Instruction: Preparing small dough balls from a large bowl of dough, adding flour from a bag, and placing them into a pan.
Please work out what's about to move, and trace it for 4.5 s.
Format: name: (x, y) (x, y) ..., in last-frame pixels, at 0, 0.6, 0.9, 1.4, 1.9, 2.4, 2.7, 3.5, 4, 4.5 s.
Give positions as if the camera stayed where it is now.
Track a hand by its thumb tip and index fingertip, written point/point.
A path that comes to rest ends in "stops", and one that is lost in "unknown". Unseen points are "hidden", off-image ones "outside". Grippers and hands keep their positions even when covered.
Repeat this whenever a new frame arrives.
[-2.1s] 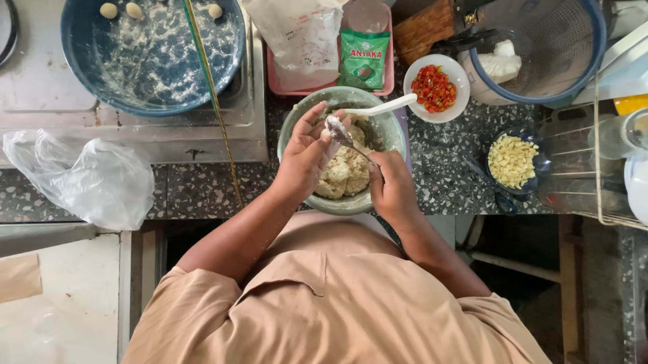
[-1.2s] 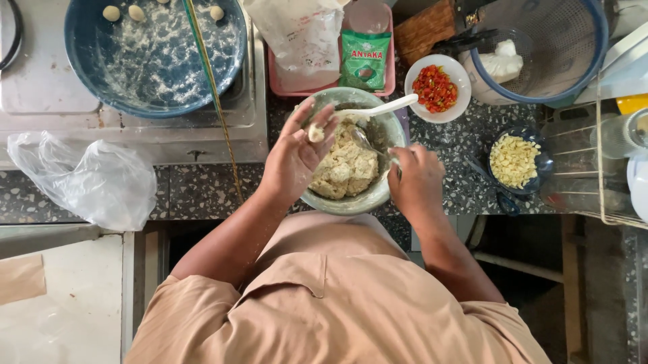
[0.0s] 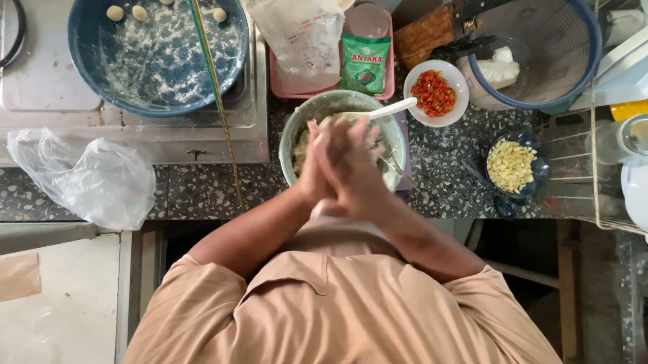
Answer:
white plastic flour bag: (302, 42) (302, 42) (302, 42) (302, 42) (302, 42) (302, 42) (314, 32) (362, 117) (330, 116) (348, 133)
left hand: (305, 124)/(356, 114) (277, 107)/(347, 93) (283, 114)/(350, 102) (280, 104)/(335, 100) (298, 110)/(304, 91) (292, 8)/outside (293, 10)/(286, 9) (289, 134)/(312, 79) (297, 135)/(285, 113) (307, 146)/(303, 109)
right hand: (320, 204)/(334, 128) (323, 205)/(320, 134) (304, 236)/(291, 167) (342, 183)/(338, 128) (365, 160)/(367, 144) (354, 166)/(353, 150) (354, 164)/(353, 152) (423, 116)/(403, 98) (408, 135)/(364, 118) (416, 138)/(369, 112)

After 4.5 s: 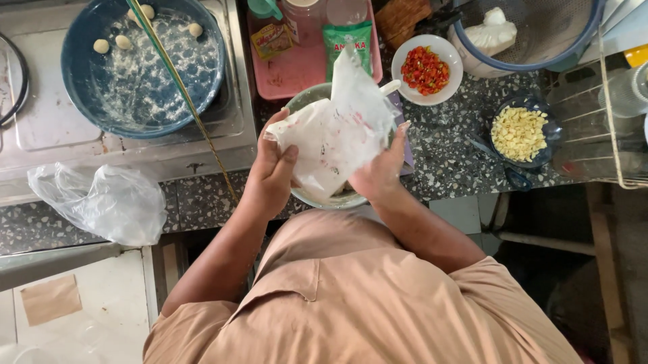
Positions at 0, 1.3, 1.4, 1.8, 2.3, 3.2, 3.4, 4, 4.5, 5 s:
white plastic flour bag: (334, 129) (330, 130) (328, 125) (331, 125) (330, 125) (341, 131) (341, 133) (321, 142) (319, 140) (329, 144)
left hand: (292, 150)/(283, 114) (290, 148)/(287, 116) (289, 146)/(283, 114) (292, 148)/(289, 113) (293, 149)/(287, 112) (304, 150)/(301, 122) (308, 160)/(310, 122) (279, 162)/(280, 132) (276, 161)/(279, 128) (286, 168)/(292, 136)
right hand: (407, 124)/(355, 104) (407, 122)/(347, 106) (406, 125)/(347, 111) (408, 122)/(348, 106) (407, 124)/(347, 108) (407, 123)/(352, 106) (410, 126)/(354, 107) (411, 124)/(345, 115) (411, 123)/(348, 115) (408, 122)/(350, 107)

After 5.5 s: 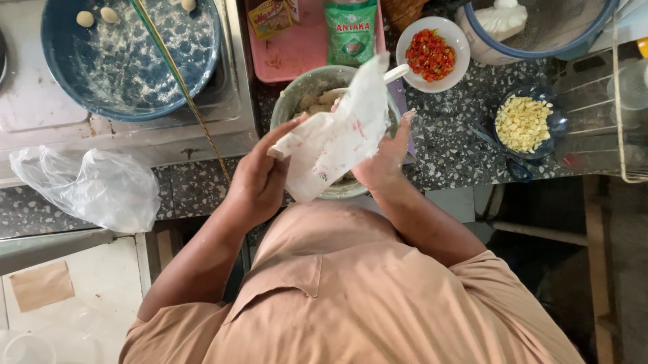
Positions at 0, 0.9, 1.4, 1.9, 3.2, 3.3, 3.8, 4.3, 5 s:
white plastic flour bag: (334, 135) (326, 160) (328, 163) (298, 127) (283, 20) stops
left hand: (285, 154)/(295, 122) (265, 161)/(273, 134) (291, 131)/(302, 113) (248, 92)/(256, 68) (284, 64)/(258, 27) (301, 81)/(353, 72) (263, 98)/(321, 66) (283, 100)/(312, 49) (329, 118)/(337, 93)
right hand: (413, 113)/(358, 93) (396, 112)/(361, 106) (395, 107)/(359, 90) (426, 89)/(383, 74) (434, 87)/(389, 67) (416, 116)/(384, 48) (322, 191)/(314, 122) (337, 159)/(337, 123) (318, 178)/(312, 158)

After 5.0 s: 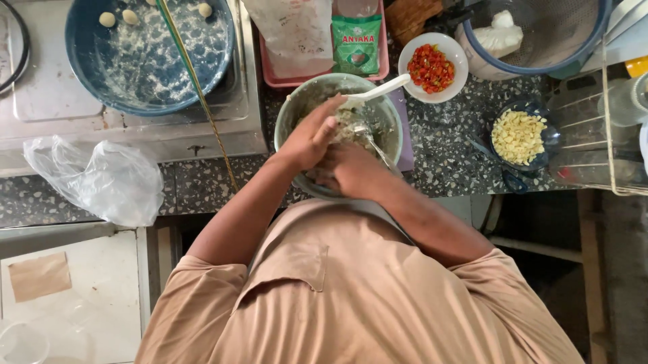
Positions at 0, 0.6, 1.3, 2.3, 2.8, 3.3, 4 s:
small dough ball: hidden hidden hidden (321, 127) hidden hidden (306, 122)
left hand: (334, 120)/(342, 98) (302, 102)/(324, 100) (308, 100)/(324, 104) (268, 95)/(314, 78) (279, 109)/(346, 95) (251, 108)/(323, 87) (271, 91)/(303, 92)
right hand: (320, 180)/(314, 160) (327, 144)/(331, 120) (333, 142)/(329, 133) (326, 159)/(321, 122) (317, 186)/(322, 115) (321, 193)/(323, 125) (334, 175)/(335, 114)

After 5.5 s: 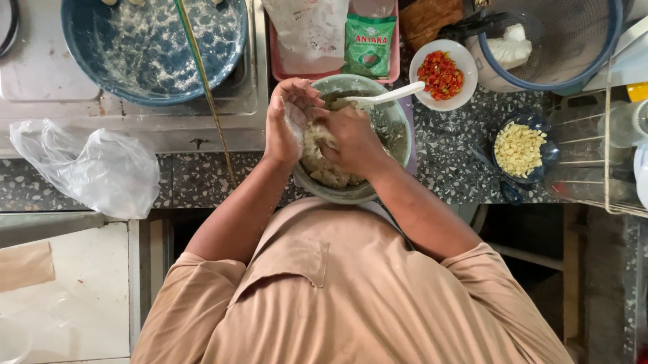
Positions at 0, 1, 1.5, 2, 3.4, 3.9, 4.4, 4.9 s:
left hand: (275, 100)/(301, 85) (296, 95)/(331, 90) (267, 97)/(336, 83) (278, 97)/(358, 99) (273, 86)/(344, 72) (293, 95)/(359, 86) (275, 87)/(344, 75) (286, 98)/(355, 90)
right hand: (319, 148)/(315, 130) (332, 141)/(329, 127) (318, 192)/(320, 126) (317, 200)/(320, 132) (314, 195)/(316, 140) (319, 184)/(331, 128) (318, 195)/(321, 134) (319, 187)/(325, 127)

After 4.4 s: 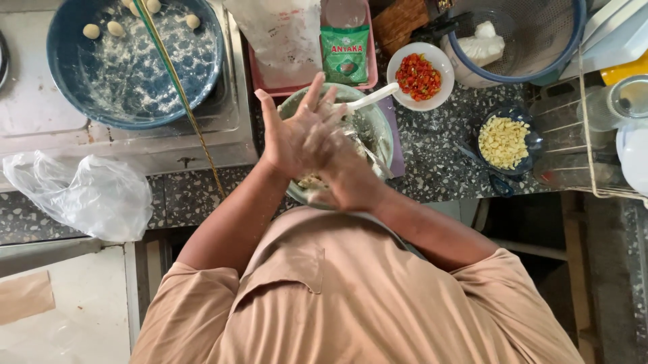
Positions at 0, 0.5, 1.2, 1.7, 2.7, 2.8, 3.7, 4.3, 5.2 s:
small dough ball: hidden hidden (311, 126) (205, 54) (153, 74) stops
left hand: (256, 97)/(322, 80) (267, 106)/(334, 93) (277, 104)/(313, 89) (174, 68)/(211, 31) (284, 99)/(301, 86) (284, 98)/(301, 86) (287, 100)/(304, 91) (288, 100)/(303, 92) (342, 133)/(345, 113)
right hand: (307, 198)/(304, 138) (307, 189)/(307, 131) (346, 149)/(348, 140) (333, 166)/(328, 152) (334, 172)/(330, 151) (332, 177)/(328, 147) (338, 158)/(335, 127) (342, 159)/(331, 142) (355, 127)/(361, 107)

